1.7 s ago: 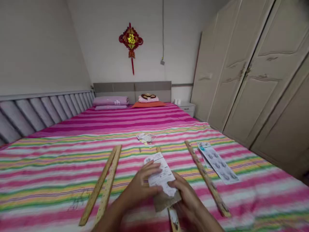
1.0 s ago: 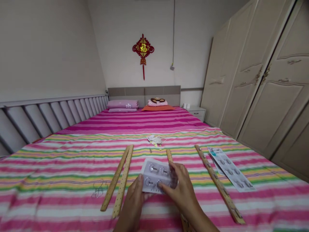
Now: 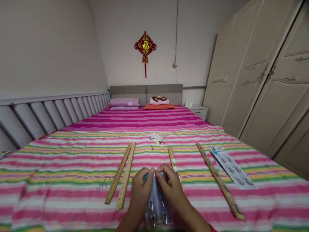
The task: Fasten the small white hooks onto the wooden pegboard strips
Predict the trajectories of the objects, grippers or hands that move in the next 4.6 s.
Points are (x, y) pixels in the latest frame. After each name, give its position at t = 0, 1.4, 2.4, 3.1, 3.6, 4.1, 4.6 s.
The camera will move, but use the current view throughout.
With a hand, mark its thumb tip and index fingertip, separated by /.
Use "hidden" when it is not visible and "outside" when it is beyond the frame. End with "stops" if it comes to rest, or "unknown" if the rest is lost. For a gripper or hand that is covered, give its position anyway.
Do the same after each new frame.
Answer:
torn white blister pack of hooks: (158, 202) (155, 184) (156, 187) (154, 185) (154, 180) (154, 178) (152, 177)
left hand: (155, 169)/(153, 180) (150, 181)/(150, 193) (151, 187)/(154, 186) (157, 197)/(154, 188) (154, 190)/(151, 178) (159, 187)/(150, 174) (157, 190)/(154, 179)
right hand: (158, 171)/(158, 176) (156, 191)/(150, 198) (157, 195)/(161, 199) (155, 195)/(154, 186) (155, 189)/(153, 183) (158, 186)/(154, 178) (157, 189)/(151, 180)

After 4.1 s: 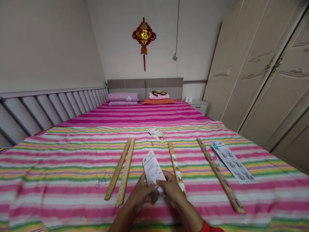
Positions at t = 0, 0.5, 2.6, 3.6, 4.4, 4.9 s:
torn white blister pack of hooks: (154, 175) (152, 174) (147, 172) stops
small clear adhesive hook: hidden hidden (145, 186) (146, 186) (167, 198) (173, 202)
left hand: (158, 183)/(150, 170) (157, 186)/(154, 175) (144, 186)/(145, 173) (142, 187)/(140, 173) (171, 185)/(171, 189) (173, 187)/(172, 191)
right hand: (157, 182)/(153, 174) (157, 185)/(151, 176) (150, 187)/(144, 187) (148, 187)/(144, 188) (169, 190)/(169, 192) (175, 192)/(177, 200)

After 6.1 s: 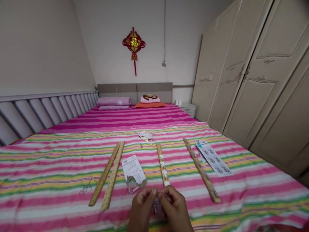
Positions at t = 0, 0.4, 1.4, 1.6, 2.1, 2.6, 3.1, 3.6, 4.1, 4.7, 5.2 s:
small clear adhesive hook: (156, 204) (157, 203) (157, 212) (156, 212) (157, 211) (158, 208) (160, 206) (159, 209) (159, 210) (160, 213) (160, 213)
left hand: (157, 189)/(159, 193) (155, 187)/(158, 192) (154, 194)/(151, 199) (154, 196)/(150, 201) (156, 193)/(156, 200) (158, 193)/(156, 197) (156, 189)/(157, 195) (157, 192)/(156, 200) (156, 192)/(155, 202) (155, 195)/(156, 204) (155, 197)/(154, 205)
right hand: (158, 191)/(161, 200) (160, 192)/(162, 199) (158, 199)/(160, 205) (157, 202)/(160, 207) (159, 197)/(161, 205) (159, 195)/(162, 203) (161, 194)/(163, 200) (160, 196)/(162, 203) (159, 198)/(162, 204) (159, 199)/(162, 206) (159, 200)/(161, 207)

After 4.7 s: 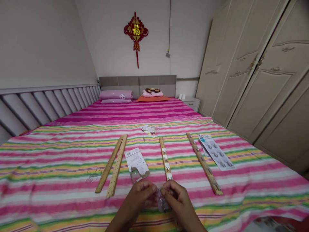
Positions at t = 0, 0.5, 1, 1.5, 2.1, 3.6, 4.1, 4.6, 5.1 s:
small clear adhesive hook: (163, 202) (163, 202) (163, 201) (165, 198) (162, 201) (165, 183) (173, 163) (169, 148) (165, 141)
transparent backing film: hidden hidden hidden hidden hidden (157, 183) (155, 154) (148, 135) (149, 133)
left hand: (158, 185)/(159, 194) (158, 187)/(157, 195) (158, 190)/(156, 196) (162, 190)/(160, 197) (165, 190)/(163, 197) (157, 173)/(155, 175) (152, 149)/(151, 152) (146, 131)/(145, 131) (147, 137)/(148, 134)
right hand: (162, 189)/(164, 195) (162, 190)/(164, 196) (161, 191)/(163, 196) (165, 189)/(163, 191) (163, 194)/(159, 189) (172, 182)/(164, 181) (178, 161)/(177, 159) (174, 147)/(173, 145) (167, 138)/(167, 139)

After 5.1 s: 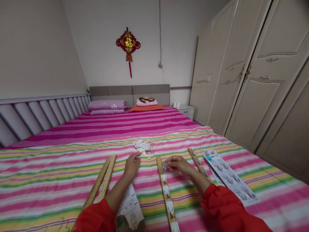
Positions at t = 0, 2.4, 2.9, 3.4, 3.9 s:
small clear adhesive hook: (165, 166) (160, 161) stops
left hand: (141, 160)/(141, 155) (157, 170)/(160, 168) (157, 170)/(162, 168) (157, 167)/(160, 161) (160, 168)/(159, 160)
right hand: (166, 162)/(167, 162) (158, 159)/(157, 157) (158, 157)/(158, 156) (159, 156)/(159, 156) (160, 158)/(160, 157)

